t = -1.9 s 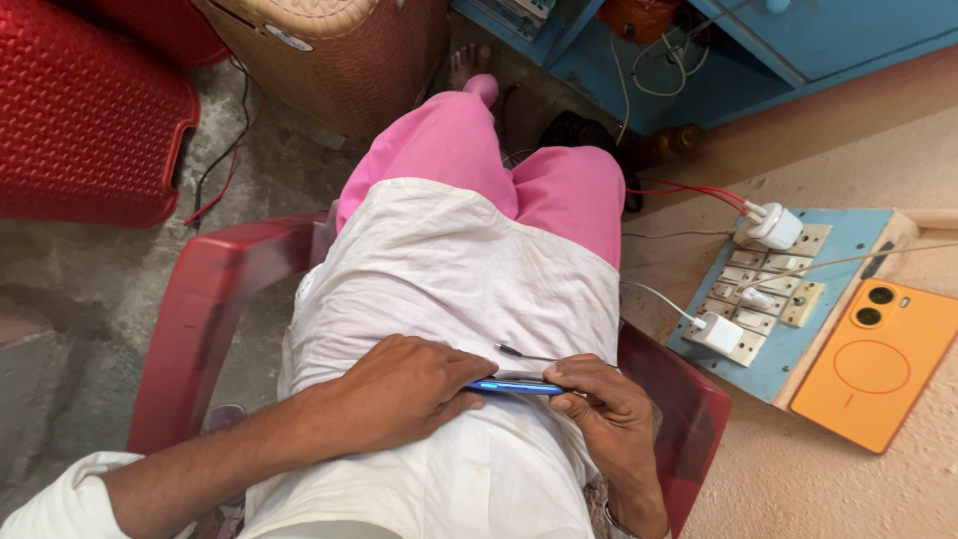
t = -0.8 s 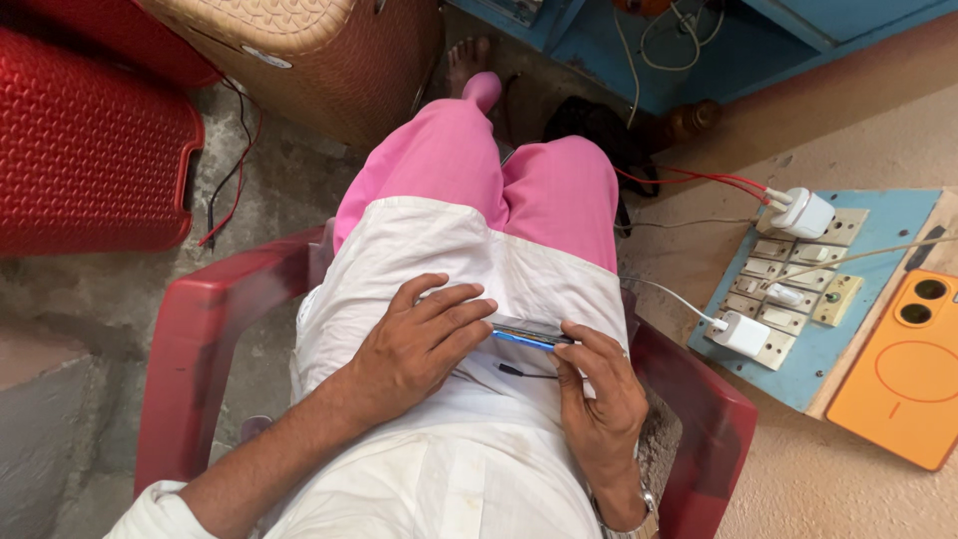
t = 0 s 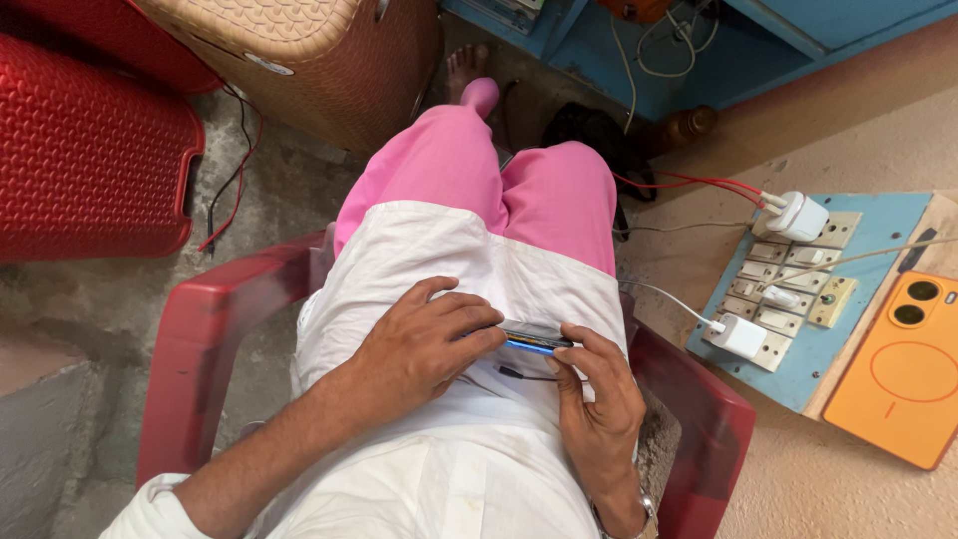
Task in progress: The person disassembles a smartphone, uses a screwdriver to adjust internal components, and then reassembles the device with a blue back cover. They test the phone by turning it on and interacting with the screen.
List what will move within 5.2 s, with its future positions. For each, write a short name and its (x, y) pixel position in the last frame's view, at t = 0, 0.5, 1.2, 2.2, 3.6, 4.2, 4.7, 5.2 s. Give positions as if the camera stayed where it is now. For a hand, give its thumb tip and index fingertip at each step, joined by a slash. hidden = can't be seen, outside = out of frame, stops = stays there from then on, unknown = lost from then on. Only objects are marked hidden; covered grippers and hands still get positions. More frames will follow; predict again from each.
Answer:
left hand: (475, 355)/(503, 332) (474, 361)/(496, 332) (465, 363)/(494, 340) (475, 354)/(485, 332) (465, 340)/(473, 309) (427, 337)/(444, 309) (483, 349)/(499, 330) (474, 339)/(481, 315)
right hand: (552, 362)/(561, 348) (548, 361)/(558, 350) (545, 365)/(555, 354) (553, 361)/(560, 336) (558, 359)/(564, 336) (550, 361)/(560, 335) stops

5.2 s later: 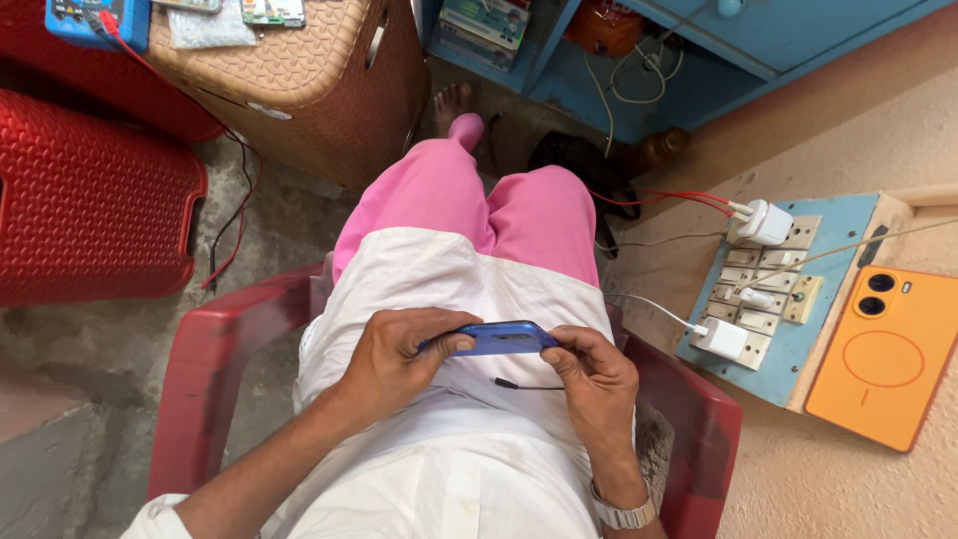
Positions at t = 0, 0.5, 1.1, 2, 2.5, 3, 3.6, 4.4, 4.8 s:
blue smartphone: (491, 338) (487, 359) (482, 364) (483, 354) (462, 370) (463, 369) (474, 371) (476, 368) (487, 372)
left hand: (470, 346)/(476, 322) (462, 371)/(467, 345) (445, 383)/(471, 349) (455, 383)/(462, 363) (457, 415)/(454, 414) (456, 409)/(453, 404) (427, 404)/(422, 369) (393, 386)/(412, 367) (394, 415)/(385, 323)
right hand: (546, 353)/(551, 333) (532, 381)/(537, 348) (496, 374)/(504, 355) (503, 373)/(507, 350) (503, 434)/(516, 401) (503, 429)/(516, 396) (524, 419)/(535, 387) (551, 390)/(544, 349) (554, 374)/(544, 345)

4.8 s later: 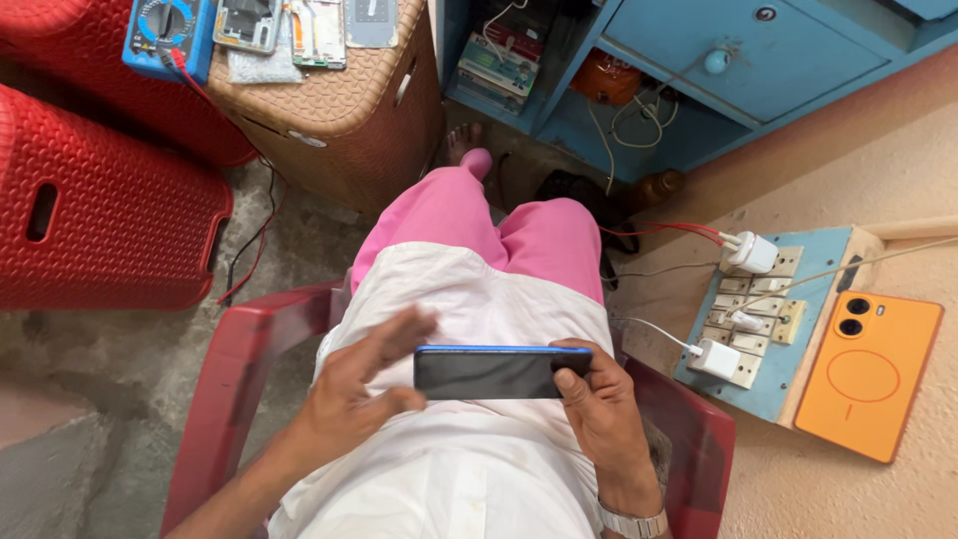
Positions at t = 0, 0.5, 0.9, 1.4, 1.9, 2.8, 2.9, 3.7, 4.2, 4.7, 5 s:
blue smartphone: (501, 373) (497, 389) (497, 400) (492, 382) (470, 377) (476, 369) (478, 366) (499, 358) (579, 347) (602, 348) (606, 338)
left hand: (426, 397)/(417, 314) (471, 403)/(475, 371) (480, 409)/(485, 388) (431, 394)/(436, 369) (441, 390)/(457, 367) (408, 375)/(413, 354) (409, 372)/(415, 353) (497, 341)/(503, 318) (545, 211)/(549, 174) outside outside
right hand: (565, 375)/(555, 348) (543, 390)/(535, 371) (517, 402)/(513, 385) (531, 400)/(535, 369) (475, 383)/(467, 362) (544, 380)/(553, 353) (541, 380)/(552, 340) (515, 355)/(530, 320) (611, 315)/(589, 293) (634, 326)/(614, 303) (639, 314)/(619, 293)

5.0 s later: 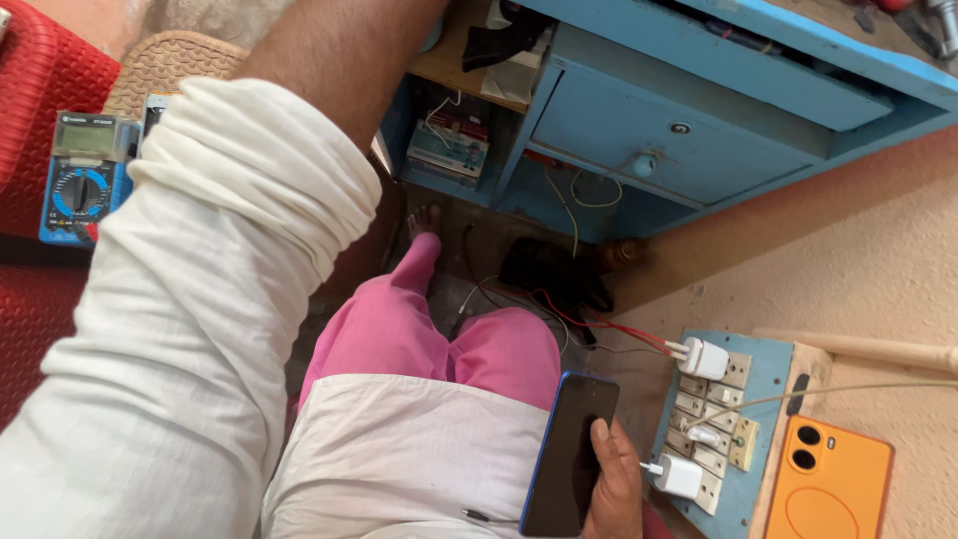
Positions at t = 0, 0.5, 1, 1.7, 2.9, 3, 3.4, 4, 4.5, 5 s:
blue smartphone: (569, 454) (567, 454) (574, 456) (557, 504) (537, 497) (539, 502) (530, 513) (522, 511) (496, 485) (461, 453)
small SIM card tray: hidden hidden hidden (532, 459) (503, 442) (503, 448) hidden hidden hidden hidden
left hand: (582, 112)/(582, 107) (590, 123)/(592, 117) (571, 105)/(575, 94) (526, 465)/(536, 390) (497, 430)/(513, 390) (489, 441)/(513, 402) (501, 444)/(519, 412) (476, 462)/(497, 417) (454, 431)/(475, 397) (415, 403)/(452, 395)
right hand: (599, 426)/(580, 399) (601, 425)/(580, 399) (611, 422)/(586, 409) (590, 469)/(563, 440) (562, 468)/(545, 438) (561, 470)/(542, 441) (550, 471)/(528, 443) (539, 449)/(510, 441) (506, 454)/(495, 425) (482, 482)/(498, 438)

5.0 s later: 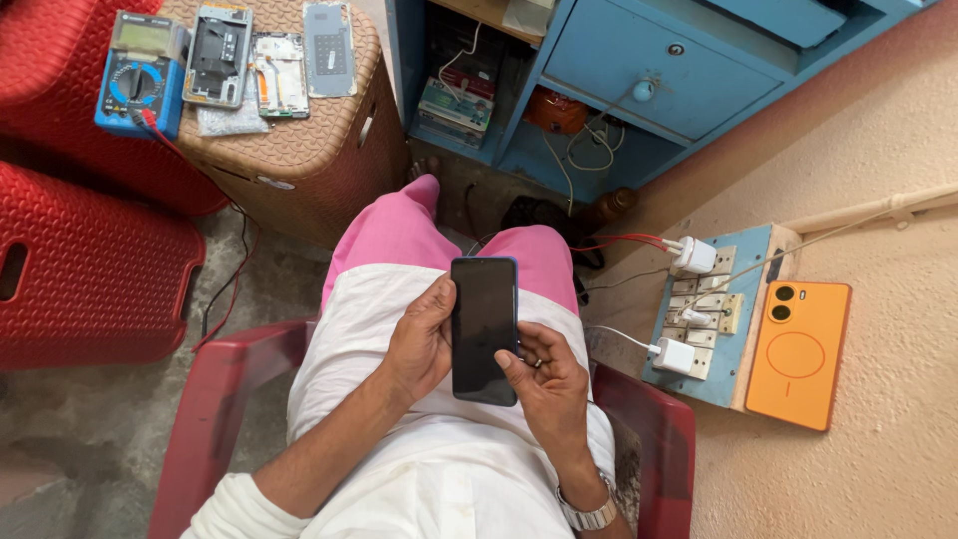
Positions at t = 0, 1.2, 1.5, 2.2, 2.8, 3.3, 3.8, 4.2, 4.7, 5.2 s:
blue smartphone: (484, 331) (468, 265) (462, 265) (451, 264) (449, 277) (389, 305) (433, 271) (456, 267) (465, 259) (462, 262)
left hand: (444, 281)/(478, 278) (421, 222)/(481, 236) (422, 221)/(476, 237) (408, 229)/(464, 244) (393, 248)/(436, 238) (328, 280)/(362, 260) (404, 228)/(432, 220) (415, 234)/(456, 230) (420, 220)/(470, 233) (417, 222)/(467, 238)
right hand: (502, 357)/(517, 322) (490, 293)/(495, 254) (476, 311)/(496, 247) (472, 318)/(486, 247) (431, 289)/(429, 235) (436, 358)/(427, 270) (455, 340)/(473, 251) (477, 328)/(494, 250) (480, 316)/(495, 240) (480, 319)/(496, 241)

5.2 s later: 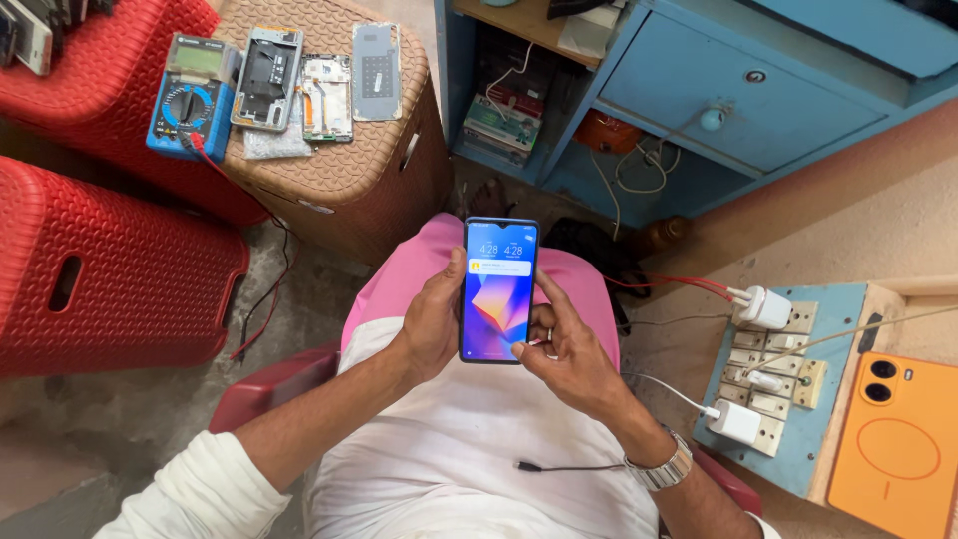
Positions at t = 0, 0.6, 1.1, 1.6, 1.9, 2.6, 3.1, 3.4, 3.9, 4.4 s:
blue smartphone: (498, 290) (496, 289) (494, 291) (495, 293) (495, 292) (489, 275) (491, 281) (488, 286) (482, 278) (396, 190)
left hand: (453, 250)/(504, 266) (450, 247)/(501, 261) (448, 250)/(500, 264) (448, 250)/(499, 265) (449, 251)/(500, 265) (432, 232)/(520, 242) (475, 273)/(521, 259) (473, 325)/(521, 269) (449, 257)/(513, 254) (344, 161)/(415, 148)
right hand: (516, 352)/(535, 269) (521, 355)/(518, 300) (520, 360)/(512, 305) (521, 361)/(513, 307) (520, 361)/(514, 307) (527, 345)/(516, 303) (526, 341)/(518, 312) (526, 346)/(517, 316) (531, 333)/(520, 310) (539, 322)/(558, 269)

